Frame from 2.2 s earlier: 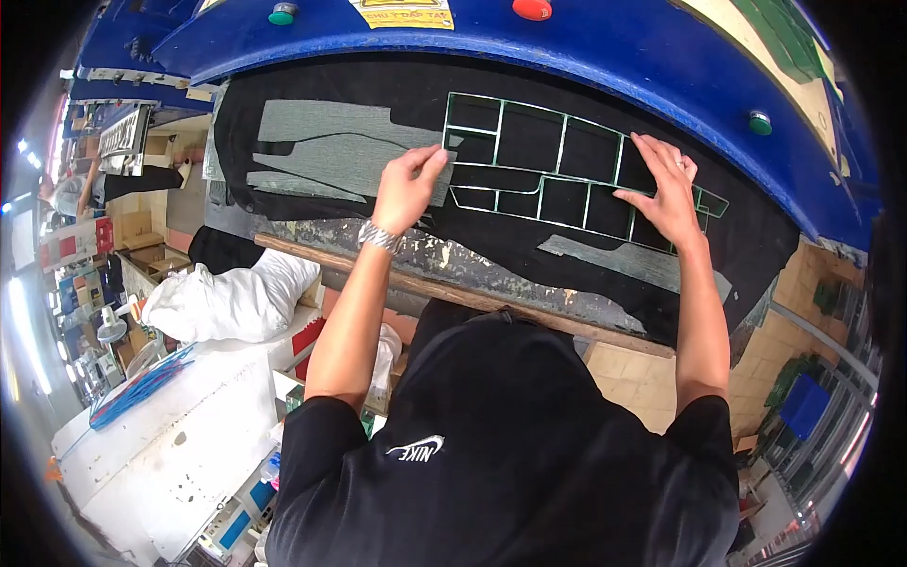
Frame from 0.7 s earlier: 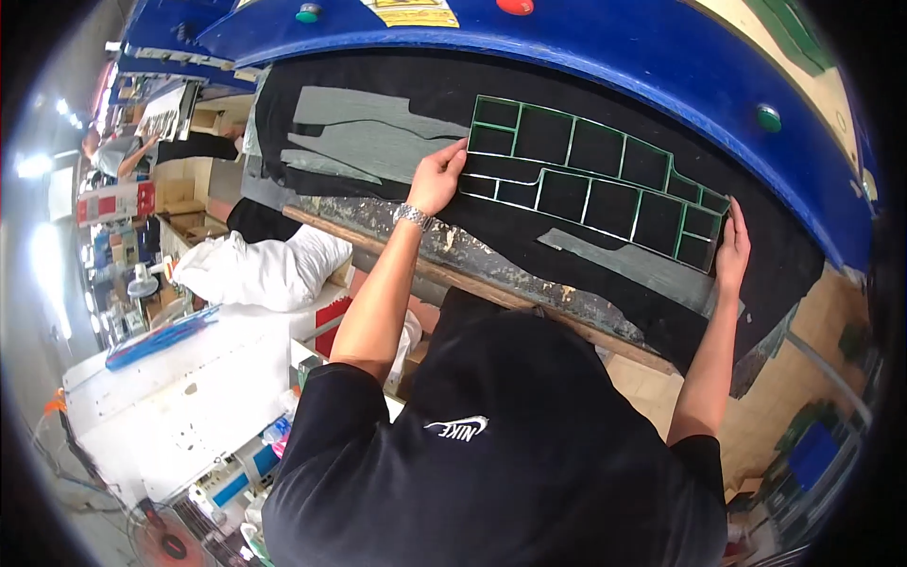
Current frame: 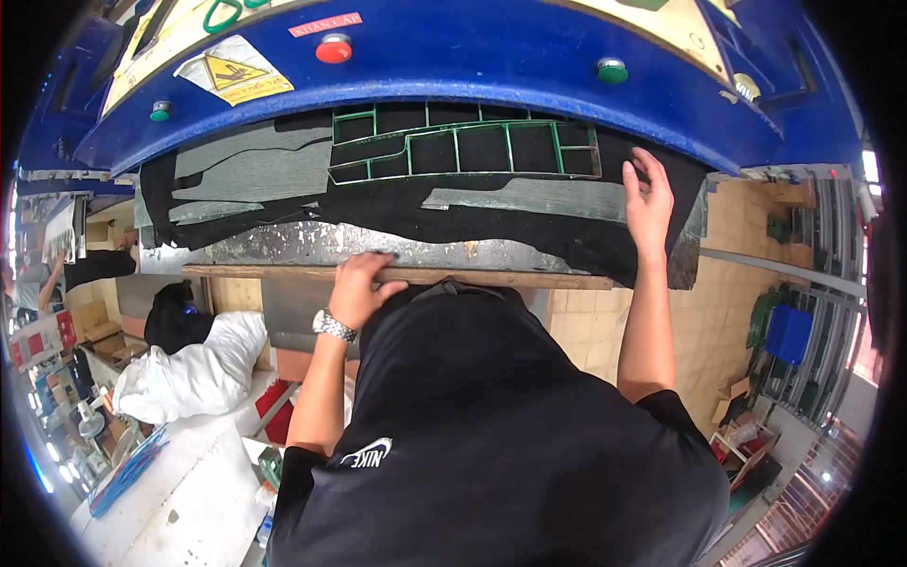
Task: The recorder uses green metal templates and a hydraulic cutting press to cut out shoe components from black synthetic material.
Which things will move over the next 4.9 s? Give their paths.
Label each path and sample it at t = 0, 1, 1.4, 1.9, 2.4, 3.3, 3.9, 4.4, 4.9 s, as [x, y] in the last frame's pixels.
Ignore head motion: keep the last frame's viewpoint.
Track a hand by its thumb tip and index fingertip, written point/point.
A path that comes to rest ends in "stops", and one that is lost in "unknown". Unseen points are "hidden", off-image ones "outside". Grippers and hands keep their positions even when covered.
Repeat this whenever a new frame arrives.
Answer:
green metal cutting die: [461, 115] hidden hidden [453, 131] [453, 155] [453, 155] [453, 155] [453, 155] [445, 137]
green metal cutting die: [468, 150] hidden hidden [461, 161] [464, 216] [494, 285] [469, 278] stops
large black material sheet: [404, 196] hidden hidden [382, 205] [331, 199] stops
sliding press tray with wooden edge: [418, 255] [393, 155] [393, 153] [382, 254] [353, 292] stops
long black cut piece: hidden hidden hidden hidden [467, 212] [416, 197] [241, 222] [270, 253] [250, 257]
left hand: [401, 284]/[391, 261] [413, 197]/[408, 174] [414, 188]/[404, 165] [370, 242]/[372, 241] [318, 220]/[336, 224] [312, 192]/[323, 171] [258, 327]/[252, 284] [247, 334]/[238, 321] [344, 184]/[338, 167]
right hand: [628, 164]/[635, 149] [539, 213]/[553, 194] [531, 206]/[548, 182] [524, 245]/[534, 223] [503, 241]/[511, 234] [520, 316]/[520, 305] [168, 126]/[205, 112] [313, 154]/[311, 116] [499, 170]/[462, 101]

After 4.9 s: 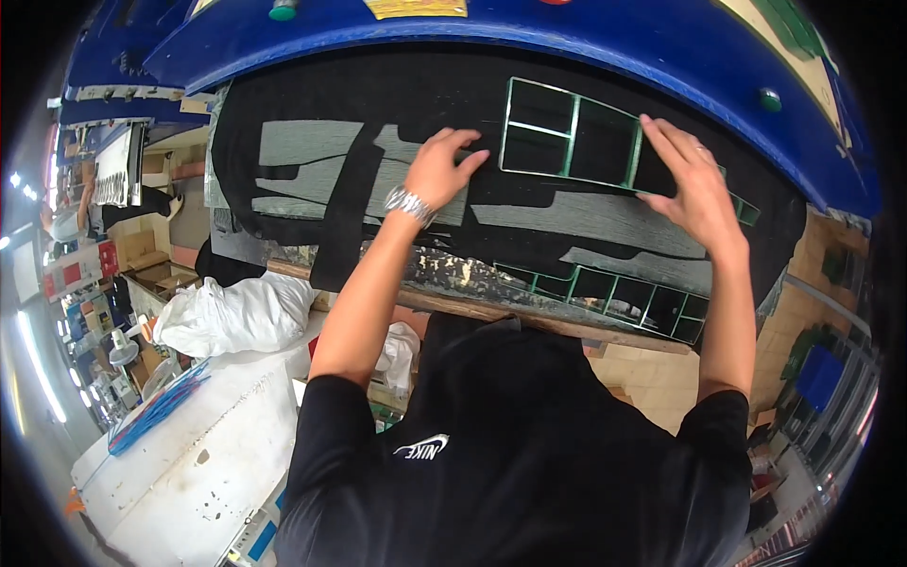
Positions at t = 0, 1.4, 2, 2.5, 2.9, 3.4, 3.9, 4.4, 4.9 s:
green metal cutting die: [616, 146] [580, 258] [580, 258] [580, 258] hidden hidden hidden hidden hidden
long black cut piece: [349, 206] [349, 206] [373, 204] [247, 279] [248, 424] [314, 472] [404, 489] [455, 456] [456, 460]
long black cut piece: hidden [357, 232] [389, 204] [225, 306] [245, 436] [319, 484] [404, 496] [453, 457] [455, 460]
left hand: [484, 158]/[477, 136] [323, 304]/[319, 295] [315, 276]/[307, 267] [294, 297]/[290, 252] [315, 401]/[289, 373] [361, 451]/[362, 435] [446, 451]/[444, 442] [473, 428]/[473, 420] [489, 421]/[491, 412]
right hand: [656, 194]/[646, 118] [429, 93]/[438, 89] [420, 92]/[435, 77] [159, 347]/[136, 345] [224, 481]/[212, 487] [287, 519]/[278, 519] [379, 533]/[373, 528] [444, 487]/[440, 483] [418, 413]/[415, 408]

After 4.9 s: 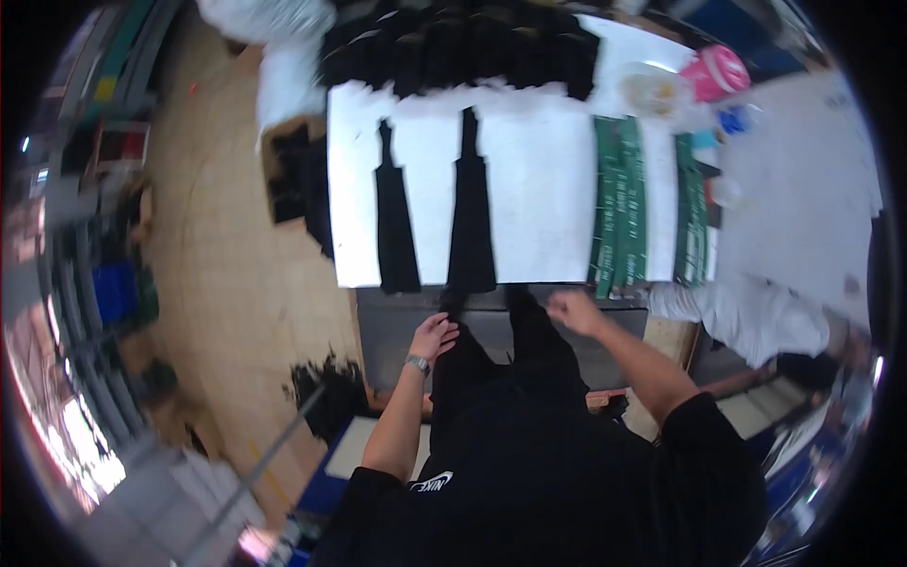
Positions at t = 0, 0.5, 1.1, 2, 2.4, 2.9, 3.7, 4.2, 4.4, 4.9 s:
green metal cutting die: hidden hidden [426, 566] [414, 562] [412, 545] [516, 557] [570, 522] stops
green metal cutting die: hidden hidden [426, 548] [424, 541] [444, 528] stops
large black material sheet: hidden hidden [507, 545] [500, 534] [503, 537] [503, 537] [503, 537] [503, 537] [504, 521] [478, 494]
sliding press tray with wooden edge: [535, 542] [535, 542] [514, 539] [504, 525] [524, 510] stops
left hand: [447, 321]/[447, 315] [469, 265]/[471, 265] [420, 538]/[422, 523] outside outside outside [608, 553]/[605, 550] [644, 529]/[646, 523] [663, 503]/[671, 497] [650, 510]/[665, 499]
right hand: [548, 310]/[553, 307] [544, 484]/[551, 487] [430, 522]/[426, 530] [427, 531]/[419, 534] [397, 538]/[411, 554] [508, 547]/[518, 559] [579, 514]/[578, 526] [399, 556]/[399, 545] [375, 537]/[380, 527] [369, 533]/[370, 526]

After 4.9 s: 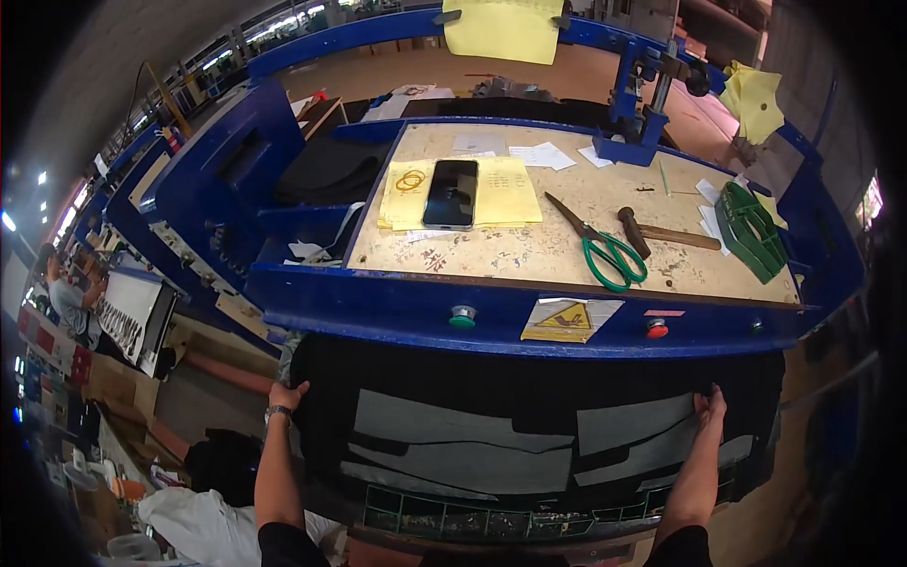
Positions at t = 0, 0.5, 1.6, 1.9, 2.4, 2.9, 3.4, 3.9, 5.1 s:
green metal cutting die: [624, 516] [624, 516] [624, 516] [624, 516] [624, 516] [624, 516] [624, 516] [624, 516] [655, 472]
large black material sheet: [567, 411] [558, 427] [524, 448] [536, 446] [592, 435] [614, 431] [604, 434] [513, 408] [513, 408]
left hand: [308, 383]/[286, 383] [292, 381]/[278, 384] [256, 444]/[241, 442] [306, 444]/[296, 430] [513, 485]/[518, 471] [523, 482]/[525, 465] [525, 480]/[525, 464] [591, 532]/[596, 511] [457, 523]/[451, 517]
right hand: [715, 382]/[708, 387] [713, 384]/[712, 386] [702, 451]/[704, 465] [704, 485]/[710, 489] [759, 451]/[762, 459] [750, 473]/[749, 480] [767, 432]/[767, 439] [757, 444]/[760, 438] [722, 481]/[713, 483]

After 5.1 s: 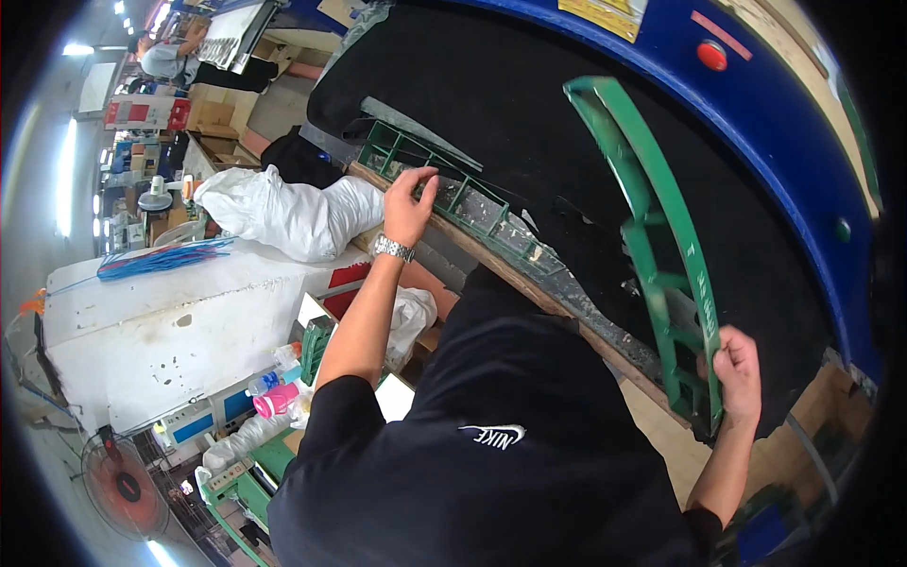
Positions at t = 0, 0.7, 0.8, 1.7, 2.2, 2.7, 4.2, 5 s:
green metal cutting die: [453, 191] [453, 191] [453, 191] [453, 191] [453, 191] [456, 196] [456, 70] [459, 79]
green metal cutting die: [655, 241] [474, 80] [464, 87] [456, 115] [456, 123] [459, 122] [459, 122] [454, 129]
left hand: [433, 180]/[433, 173] [360, 96]/[359, 88] [359, 91]/[357, 79] [370, 92]/[368, 71] [365, 97]/[365, 76] [363, 123]/[365, 114] [362, 74]/[366, 66] [366, 71]/[373, 65]
right hand: [716, 354]/[706, 352] [486, 117]/[486, 107] [477, 124]/[474, 112] [536, 196]/[554, 157] [530, 205]/[544, 163] [468, 242]/[474, 227] [475, 97]/[483, 96] [572, 133]/[575, 130]

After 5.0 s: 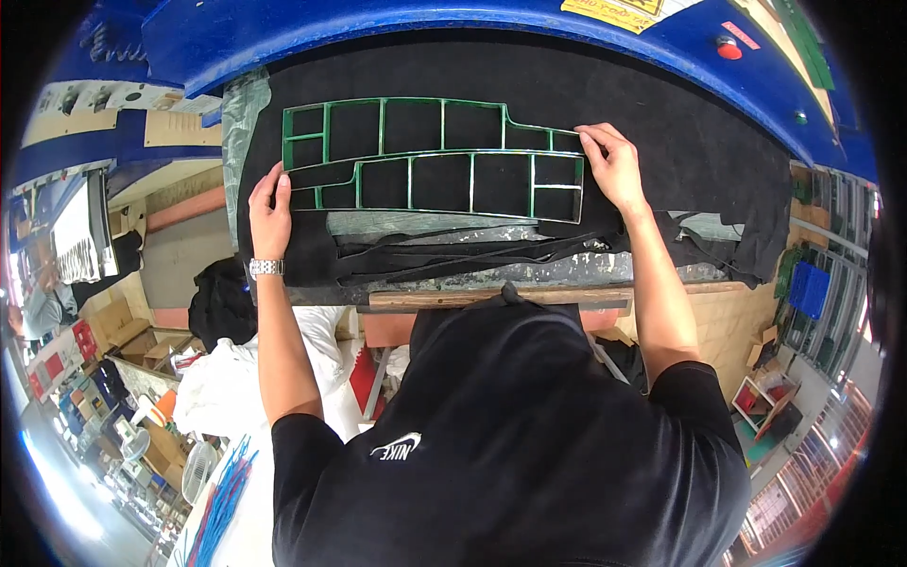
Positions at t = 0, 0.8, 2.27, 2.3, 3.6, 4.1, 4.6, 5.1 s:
green metal cutting die: [425, 126] hidden [425, 60] [420, 61] [288, 195] [288, 195] [288, 195] [299, 169]
green metal cutting die: [437, 184] [426, 67] [432, 99] [428, 105] [455, 300] stops
large black material sheet: [524, 120] [502, 100] [499, 106] [493, 108] [316, 225] stops
sliding press tray with wooden edge: [531, 279] [521, 166] [505, 206] [501, 213] [461, 304] stops
long black cut piece: hidden hidden hidden hidden [400, 209] [381, 176] [275, 226] [264, 219]
left hand: [285, 177]/[282, 164] [468, 198]/[462, 173] [427, 189]/[421, 175] [396, 182]/[390, 170] [392, 158]/[345, 94] [475, 282]/[464, 243] [283, 300]/[273, 284] [288, 209]/[281, 198]
right hand: [585, 135]/[580, 128] outside [558, 173]/[564, 151] [542, 174]/[545, 150] [506, 260]/[501, 185] unknown

